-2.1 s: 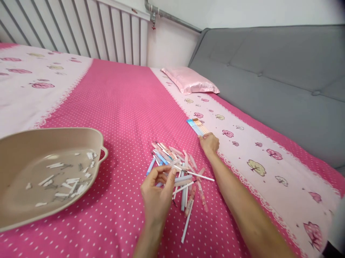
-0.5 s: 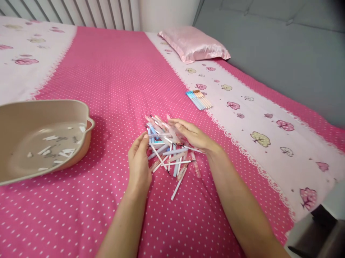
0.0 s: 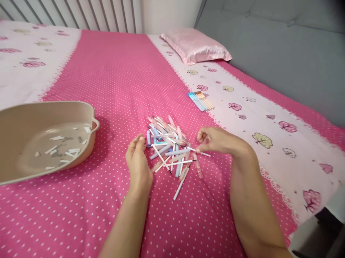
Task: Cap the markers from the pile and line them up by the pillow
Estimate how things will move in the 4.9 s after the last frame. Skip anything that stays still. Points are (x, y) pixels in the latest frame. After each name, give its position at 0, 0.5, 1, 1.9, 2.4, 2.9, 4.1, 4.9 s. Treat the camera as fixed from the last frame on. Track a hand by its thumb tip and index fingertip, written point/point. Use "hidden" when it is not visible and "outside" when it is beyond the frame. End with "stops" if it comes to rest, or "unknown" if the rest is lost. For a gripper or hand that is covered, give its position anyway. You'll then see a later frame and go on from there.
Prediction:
lavender pen barrel: (160, 152) (160, 152) (160, 152) (160, 138) (156, 138) (181, 111) (142, 136) (172, 145)
white pen refill: (181, 184) (181, 184) (181, 184) (181, 184) (181, 184) (181, 184) (172, 185) (230, 101)
white pen refill: (198, 151) (197, 141) (187, 142) hidden hidden (188, 141) stops
left hand: (145, 138)/(143, 136) (147, 139)/(145, 136) (151, 140)/(148, 136) (152, 140)/(149, 137) (143, 138)/(145, 135) (146, 138)/(150, 133) (147, 136)/(151, 138) (177, 146)/(175, 146)
right hand: (197, 150)/(198, 142) (202, 143)/(200, 147) (186, 141)/(181, 138) (169, 147)/(162, 150) (166, 146)/(161, 145) (177, 121)/(180, 117) (175, 178)/(174, 184) (235, 97)/(272, 61)

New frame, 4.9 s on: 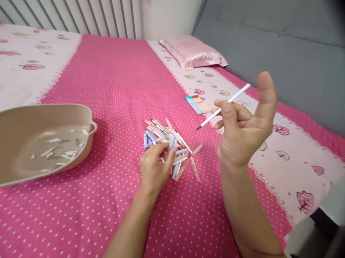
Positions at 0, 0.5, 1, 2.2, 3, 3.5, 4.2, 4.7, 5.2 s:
lavender pen barrel: (169, 148) (176, 150) (175, 150) (133, 140) (144, 142) (144, 141) (146, 139) (165, 143) (169, 148)
white pen refill: (224, 106) (205, 114) (190, 122) (122, 129) (136, 130) (136, 130) (138, 127) (170, 129) (177, 134)
turquoise upper pen barrel: hidden hidden hidden hidden hidden hidden (175, 128) (187, 118) (187, 118)
left hand: (174, 149)/(172, 148) (180, 153)/(180, 150) (179, 153)/(178, 150) (137, 140)/(139, 142) (148, 141)/(151, 144) (149, 140)/(152, 145) (151, 140)/(152, 142) (168, 147)/(167, 145) (171, 150)/(170, 148)
right hand: (227, 102)/(258, 71) (206, 112)/(227, 80) (192, 118)/(201, 95) (166, 142)/(158, 141) (163, 147)/(159, 148) (167, 149)/(162, 150) (174, 126)/(177, 125) (188, 115)/(189, 114) (190, 114)/(191, 112)

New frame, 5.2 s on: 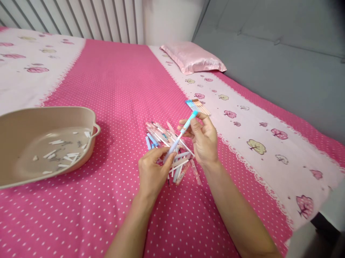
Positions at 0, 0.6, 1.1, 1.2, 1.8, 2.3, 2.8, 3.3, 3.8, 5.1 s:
turquoise upper pen barrel: (189, 122) (183, 124) (182, 125) (181, 126) (177, 124) stops
right hand: (192, 118)/(192, 116) (185, 122)/(186, 118) (183, 124)/(184, 120) (182, 124)/(183, 120) (174, 132)/(176, 123) (174, 134)/(173, 122) (174, 133)/(172, 123) (175, 133)/(172, 121) (173, 135)/(175, 125) (173, 138)/(172, 124)

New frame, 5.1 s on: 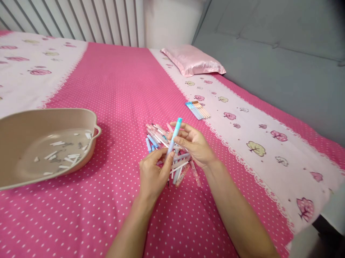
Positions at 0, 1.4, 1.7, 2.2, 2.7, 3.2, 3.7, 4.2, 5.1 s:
lavender pen barrel: (170, 148) (172, 149) (170, 147) (174, 150) (173, 154) (173, 152) (173, 155) (170, 152) (157, 146)
turquoise upper pen barrel: (177, 128) (178, 130) (171, 127) (177, 129) (175, 133) (175, 132) (174, 134) (168, 133) (150, 129)
left hand: (173, 153)/(173, 152) (173, 154)/(174, 153) (171, 153)/(175, 153) (176, 155)/(179, 154) (178, 157)/(173, 161) (175, 154)/(183, 160) (178, 156)/(179, 157) (176, 154)/(175, 156) (165, 148)/(163, 149)
right hand: (173, 139)/(172, 126) (172, 143)/(174, 126) (176, 136)/(171, 123) (174, 140)/(169, 125) (172, 144)/(168, 129) (173, 144)/(167, 128) (171, 147)/(167, 134) (170, 142)/(166, 132) (181, 145)/(182, 138)

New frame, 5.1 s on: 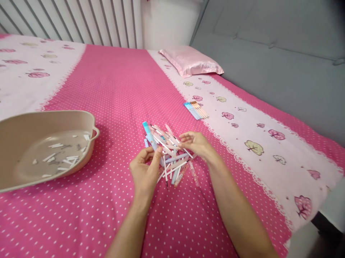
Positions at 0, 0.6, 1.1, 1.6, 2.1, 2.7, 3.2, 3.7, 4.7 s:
lavender pen barrel: (155, 147) (151, 147) (148, 147) (143, 146) (144, 147) stops
turquoise upper pen barrel: (148, 130) (161, 149) (137, 135) (130, 135) (131, 135) (133, 135) stops
left hand: (162, 148)/(161, 149) (166, 152)/(162, 148) (155, 147)/(152, 145) (150, 146)/(147, 146) (151, 146)/(148, 146) (152, 146)/(149, 146) stops
right hand: (179, 145)/(180, 138) (180, 148)/(178, 140) (176, 144)/(174, 138) (170, 156)/(165, 159) unknown

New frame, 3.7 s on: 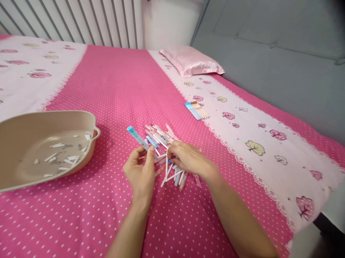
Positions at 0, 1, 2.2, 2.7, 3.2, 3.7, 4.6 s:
lavender pen barrel: (146, 147) (147, 147) (168, 155) (169, 155) (168, 155) (168, 155) (154, 150)
turquoise upper pen barrel: (134, 134) (135, 134) (176, 142) (177, 143) (175, 144) (175, 144) (144, 134)
blue pen cap: hidden hidden (192, 127) (185, 132) (182, 134) (181, 133) (137, 122)
left hand: (154, 147)/(150, 146) (155, 146)/(151, 146) (173, 155)/(171, 153) (173, 156)/(171, 153) (173, 156)/(171, 154) (172, 156)/(171, 153) (159, 149)/(156, 148)
right hand: (175, 158)/(169, 159) (176, 157)/(171, 161) (196, 129)/(188, 118) (192, 132)/(180, 124) (185, 137)/(175, 127) (186, 136)/(176, 126) (163, 165)/(162, 160)

